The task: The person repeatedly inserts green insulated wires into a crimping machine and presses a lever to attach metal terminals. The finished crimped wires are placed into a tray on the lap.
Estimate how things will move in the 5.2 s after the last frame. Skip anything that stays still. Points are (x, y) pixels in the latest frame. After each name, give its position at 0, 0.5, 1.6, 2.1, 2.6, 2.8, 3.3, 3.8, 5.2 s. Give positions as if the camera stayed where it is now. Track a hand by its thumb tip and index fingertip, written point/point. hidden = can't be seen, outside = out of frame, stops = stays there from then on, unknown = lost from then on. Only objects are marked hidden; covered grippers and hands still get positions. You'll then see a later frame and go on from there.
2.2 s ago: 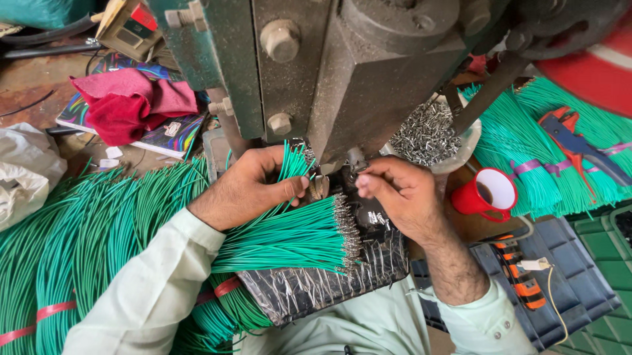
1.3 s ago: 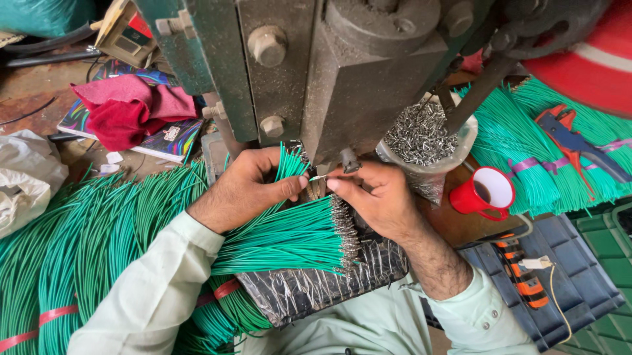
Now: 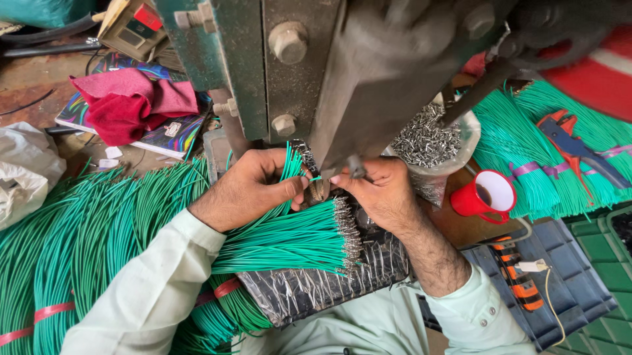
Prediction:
left hand: (306, 184)/(308, 188) (312, 199)/(310, 188) (311, 186)/(313, 185) stops
right hand: (336, 179)/(342, 180) (372, 208)/(371, 199) (336, 179)/(338, 179) (338, 181)/(337, 178) (384, 220)/(383, 213) (376, 182)/(370, 177) (340, 177)/(340, 176) stops

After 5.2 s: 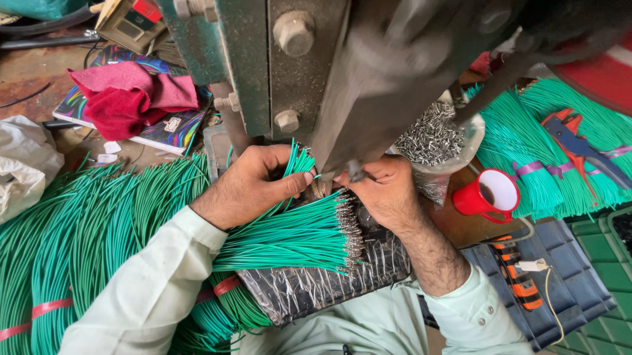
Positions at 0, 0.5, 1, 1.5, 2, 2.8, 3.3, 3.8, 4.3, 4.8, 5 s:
small bunch of green wires: (298, 164) (299, 166) (295, 164) (298, 163) (295, 163) (298, 163) (299, 170) (297, 165) (298, 164) (303, 178) (316, 197)
left hand: (310, 181)/(312, 183) (303, 184)/(313, 179) (309, 182)/(312, 180) (311, 179)/(312, 183) (309, 180)/(309, 182) (308, 180)/(309, 185) (312, 194)/(309, 186) (311, 181)/(310, 184) (309, 181)/(309, 185) (312, 201)/(305, 184) (316, 216)/(312, 192)
right hand: (341, 177)/(343, 177) (376, 215)/(367, 205) (365, 174)/(361, 166) (339, 177)/(343, 179) (374, 245)/(370, 236) (339, 176)/(337, 173) (377, 207)/(374, 197) (366, 178)/(359, 171) (338, 176)/(339, 175) (405, 146)/(403, 135) (422, 159)/(413, 145)

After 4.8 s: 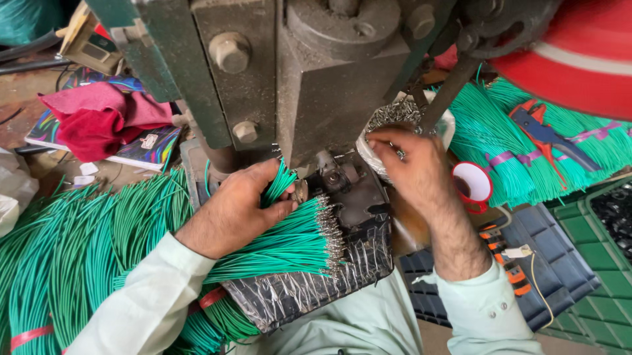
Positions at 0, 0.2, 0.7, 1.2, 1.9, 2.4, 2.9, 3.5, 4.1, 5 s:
small bunch of green wires: (279, 184) (293, 203) (279, 199) (270, 178) (273, 174) stops
handful of small metal terminals: hidden (396, 148) (369, 199) (344, 221) stops
left hand: (290, 207)/(282, 190) (295, 220)/(288, 198) (290, 220)/(288, 208) (284, 190)/(290, 184) (281, 185)/(286, 189) (284, 191)/(282, 193) (284, 189)/(285, 191) (282, 187)/(285, 191) (287, 191)/(289, 187) (283, 187)/(287, 185)
right hand: (378, 147)/(376, 136) (397, 158)/(388, 145) (376, 196)/(370, 189) (396, 165)/(393, 155) (361, 217)/(350, 210) (366, 187)/(361, 185) (321, 179)/(318, 178) (320, 191)/(317, 182) (360, 189)/(359, 185) (318, 186)/(317, 180)

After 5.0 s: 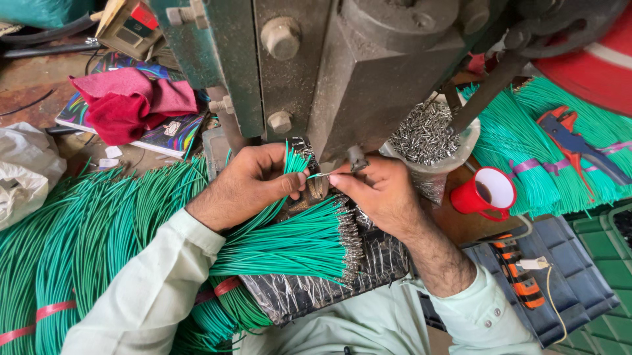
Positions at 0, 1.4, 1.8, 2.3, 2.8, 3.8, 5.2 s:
right hand: (336, 182)/(335, 176) (338, 180)/(337, 178) (372, 201)/(368, 197) (343, 176)/(338, 173) (336, 176)/(336, 176) stops

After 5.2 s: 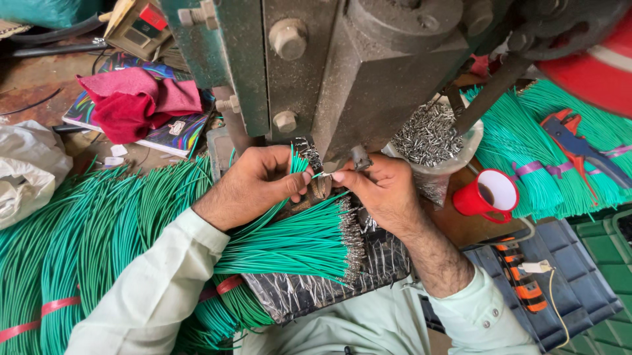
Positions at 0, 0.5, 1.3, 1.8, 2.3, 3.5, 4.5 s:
right hand: (339, 176)/(339, 176) (353, 190)/(347, 182) (346, 174)/(342, 170) (339, 172)/(337, 173) (376, 211)/(376, 202) (355, 188)/(349, 182) (339, 175)/(341, 178)

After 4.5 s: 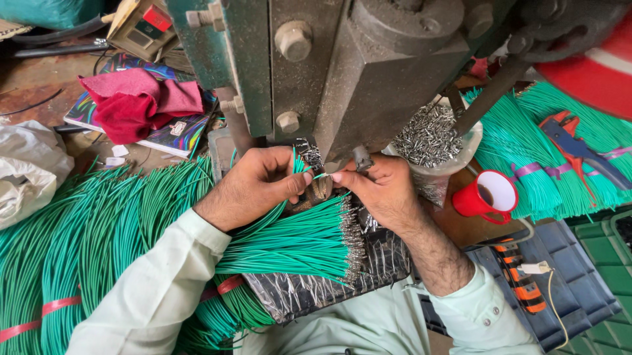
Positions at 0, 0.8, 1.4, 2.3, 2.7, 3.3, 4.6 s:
right hand: (339, 176)/(341, 179) (377, 187)/(369, 180) (341, 172)/(341, 171) (357, 194)/(354, 189) (372, 188)/(363, 181) (344, 175)/(343, 173) (352, 177)/(346, 173)

